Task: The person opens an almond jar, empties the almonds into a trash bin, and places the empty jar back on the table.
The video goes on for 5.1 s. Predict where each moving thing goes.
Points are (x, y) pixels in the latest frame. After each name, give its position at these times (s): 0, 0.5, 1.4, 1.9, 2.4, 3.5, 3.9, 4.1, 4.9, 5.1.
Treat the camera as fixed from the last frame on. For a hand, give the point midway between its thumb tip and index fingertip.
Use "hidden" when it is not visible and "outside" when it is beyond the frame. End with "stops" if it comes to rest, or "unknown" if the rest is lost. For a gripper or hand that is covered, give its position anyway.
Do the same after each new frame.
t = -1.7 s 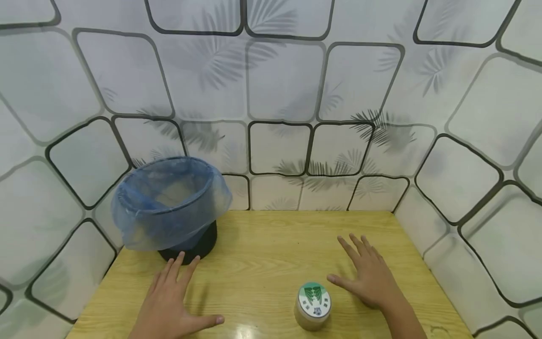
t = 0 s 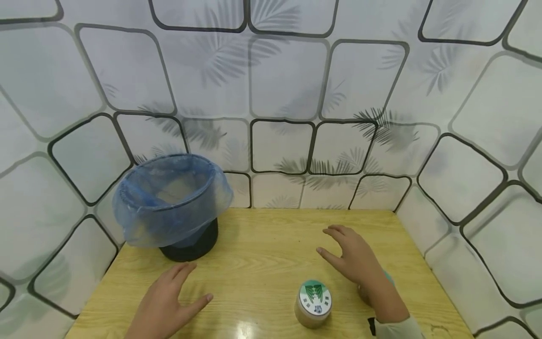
left hand: (207, 278) (204, 277) (194, 271) (189, 266) (187, 264) (179, 260) (178, 256) (178, 255) (170, 239) (169, 235)
right hand: (319, 240) (318, 234) (295, 226) (285, 223) (273, 219) (248, 215) (234, 215) (232, 215) (214, 207) (213, 206)

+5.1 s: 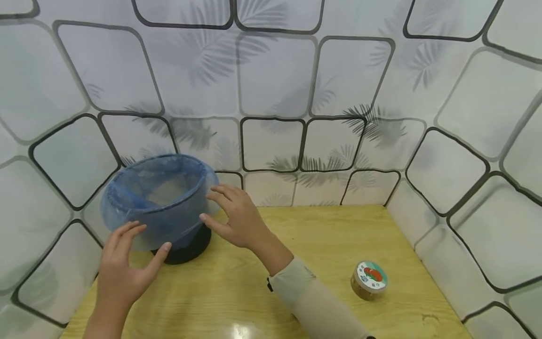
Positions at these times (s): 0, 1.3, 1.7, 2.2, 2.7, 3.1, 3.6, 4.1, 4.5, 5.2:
black trash bin with blue liner: (167, 208) (167, 208) (167, 208) (165, 209) (166, 208) (165, 209) (165, 209) (165, 208) (169, 207) (187, 206)
left hand: (160, 237) (148, 215) (148, 204) (149, 200) (150, 196) (151, 193) (153, 198) (153, 199) (155, 197) (174, 195)
right hand: (205, 207) (190, 189) (187, 187) (174, 191) (175, 194) (170, 193) (170, 193) (170, 195) (174, 194) (192, 191)

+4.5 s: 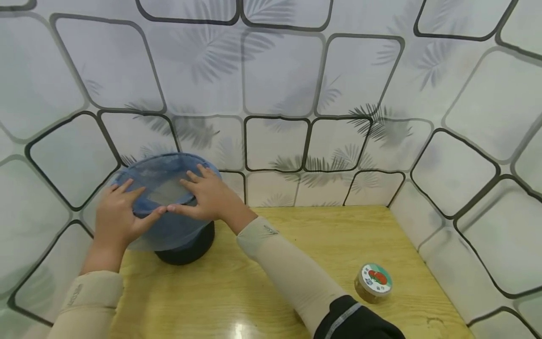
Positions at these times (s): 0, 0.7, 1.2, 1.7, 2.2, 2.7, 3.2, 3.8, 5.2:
black trash bin with blue liner: (170, 208) (189, 208) (202, 208) (216, 209) (230, 208) (241, 207) (252, 207) (263, 207) (280, 207)
left hand: (157, 198) (176, 196) (192, 194) (207, 193) (223, 194) (236, 194) (246, 194) (259, 195) (277, 197)
right hand: (176, 195) (195, 191) (209, 192) unknown

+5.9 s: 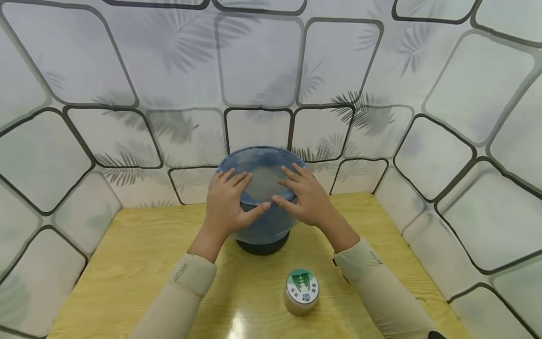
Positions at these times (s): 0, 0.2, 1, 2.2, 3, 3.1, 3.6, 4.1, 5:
left hand: (260, 188) (258, 188) (249, 187) (240, 207) (249, 222) (250, 223) (251, 232) (259, 239) (276, 260)
right hand: (275, 190) (276, 188) (288, 187) (318, 199) (315, 219) (314, 224) (311, 244) (308, 257) (304, 270)

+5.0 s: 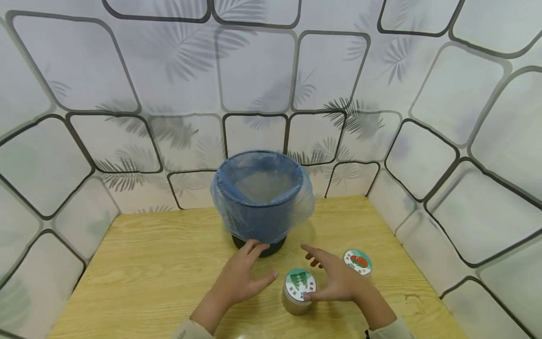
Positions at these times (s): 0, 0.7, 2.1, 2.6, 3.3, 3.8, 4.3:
left hand: (274, 259) (279, 266) (298, 282) (301, 285) (303, 286) (300, 284) (296, 282)
right hand: (301, 268) (303, 278) (298, 294) (296, 294) (294, 292) (293, 289) (291, 289)

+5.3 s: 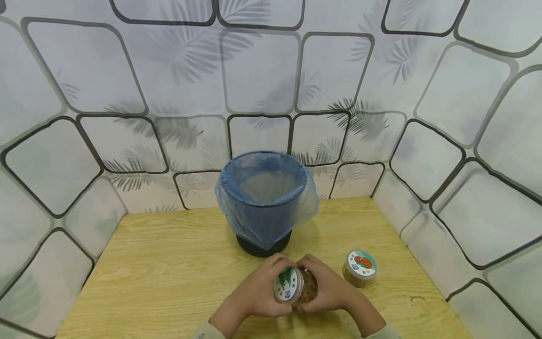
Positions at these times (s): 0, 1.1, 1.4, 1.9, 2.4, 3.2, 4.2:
left hand: (295, 284) (294, 282) (294, 282) (293, 282) (295, 277) (293, 285) (294, 273)

